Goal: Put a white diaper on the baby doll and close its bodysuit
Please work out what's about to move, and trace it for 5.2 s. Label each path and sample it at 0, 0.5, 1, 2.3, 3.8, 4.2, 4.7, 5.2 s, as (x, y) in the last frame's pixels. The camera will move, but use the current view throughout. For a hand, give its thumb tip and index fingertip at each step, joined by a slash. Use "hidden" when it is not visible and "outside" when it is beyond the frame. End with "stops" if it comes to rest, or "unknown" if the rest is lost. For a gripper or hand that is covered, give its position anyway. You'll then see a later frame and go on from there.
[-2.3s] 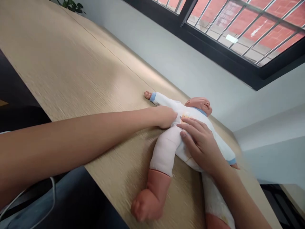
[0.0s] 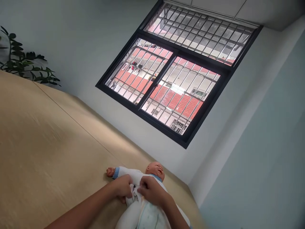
white patterned diaper: (151, 215) (145, 215) (150, 221) (150, 225) outside outside outside (149, 228)
left hand: (129, 200)/(131, 195) (136, 188)/(136, 181) (141, 192)/(145, 186) (134, 193)/(143, 183) (136, 198)/(141, 193) (135, 197)/(139, 192) (134, 196)/(139, 195) (134, 195)/(141, 192)
right hand: (141, 193)/(140, 192) (136, 200)/(137, 190) (140, 196)/(136, 189) (140, 193)/(138, 184) (142, 193)/(138, 189) (143, 194)/(139, 191) (142, 193)/(141, 192) (142, 193)/(141, 192)

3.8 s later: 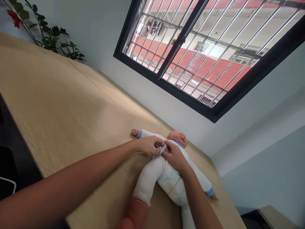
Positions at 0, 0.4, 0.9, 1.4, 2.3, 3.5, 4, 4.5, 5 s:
left hand: (158, 154)/(162, 152) (157, 154)/(160, 151) (156, 153)/(161, 153) (156, 152)/(163, 151) (152, 144)/(151, 143) (156, 143)/(154, 141) (156, 145)/(154, 141) (157, 150)/(155, 149) (156, 150)/(155, 151)

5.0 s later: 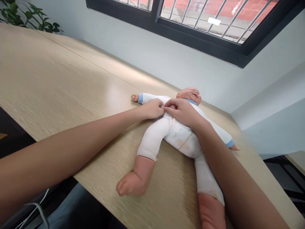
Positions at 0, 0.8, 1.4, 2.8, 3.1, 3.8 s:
white patterned diaper: (182, 135) (182, 136) (181, 135) (180, 132) (179, 129) (185, 129)
left hand: (162, 112)/(161, 113) (163, 112)/(163, 115) (164, 112)/(165, 114) (163, 100)/(163, 103) (151, 109)/(155, 106) (176, 108)/(173, 108)
right hand: (167, 109)/(165, 110) (167, 109)/(166, 111) (167, 109)/(168, 113) (177, 104)/(174, 104) (183, 110)/(179, 105) (203, 123)/(204, 120)

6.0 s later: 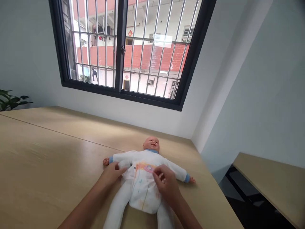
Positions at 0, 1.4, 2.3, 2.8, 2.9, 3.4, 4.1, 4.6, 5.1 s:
white patterned diaper: (145, 187) (141, 190) (141, 183) (142, 178) (142, 177) (143, 179) (142, 189) stops
left hand: (127, 167)/(121, 170) (125, 161)/(128, 164) (124, 159)/(123, 162) (128, 171)/(128, 167) (128, 170)/(126, 169) (126, 164)/(119, 168) (125, 164)/(120, 168) (127, 164)/(125, 166) (128, 168)/(125, 169)
right hand: (154, 172)/(154, 175) (130, 165)/(132, 168) (133, 160)/(134, 160) (133, 162)/(133, 161) (133, 162)/(133, 161) (133, 163)/(133, 161) (133, 162)/(134, 161) (132, 161)/(134, 160) (133, 159)/(135, 159)

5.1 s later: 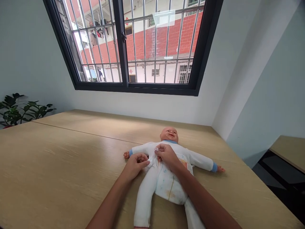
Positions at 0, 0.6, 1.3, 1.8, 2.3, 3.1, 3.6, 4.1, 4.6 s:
white patterned diaper: (170, 182) (170, 181) (170, 184) (172, 184) (170, 183) (170, 183) (170, 182) (169, 183) (165, 176)
left hand: (151, 162)/(148, 162) (151, 163)/(150, 160) (149, 163)/(149, 160) (142, 162)/(142, 158) (146, 163)/(144, 157) (149, 160)/(147, 163) (148, 162)/(147, 163) (147, 163)/(148, 156) (146, 157)/(145, 159)
right hand: (155, 152)/(156, 152) (157, 152)/(157, 150) (156, 163)/(154, 150) (163, 163)/(160, 161) (151, 158)/(154, 162) (152, 159)/(154, 162) (151, 160)/(154, 164) (154, 157)/(156, 160) (149, 159)/(152, 161)

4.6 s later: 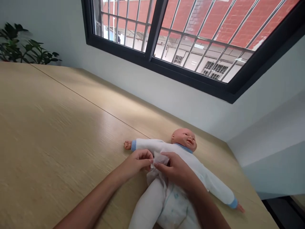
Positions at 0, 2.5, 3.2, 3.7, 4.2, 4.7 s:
white patterned diaper: (178, 203) (183, 212) (185, 208) (186, 206) (203, 203) (194, 202)
baby doll in white bodysuit: (180, 173) (180, 173) (186, 179) (191, 185) (191, 195) (184, 191)
left hand: (155, 162)/(152, 163) (149, 152)/(145, 151) unknown
right hand: (158, 166)/(161, 170) (168, 188)/(162, 182) outside/(143, 220) (226, 212)/(205, 190) outside outside

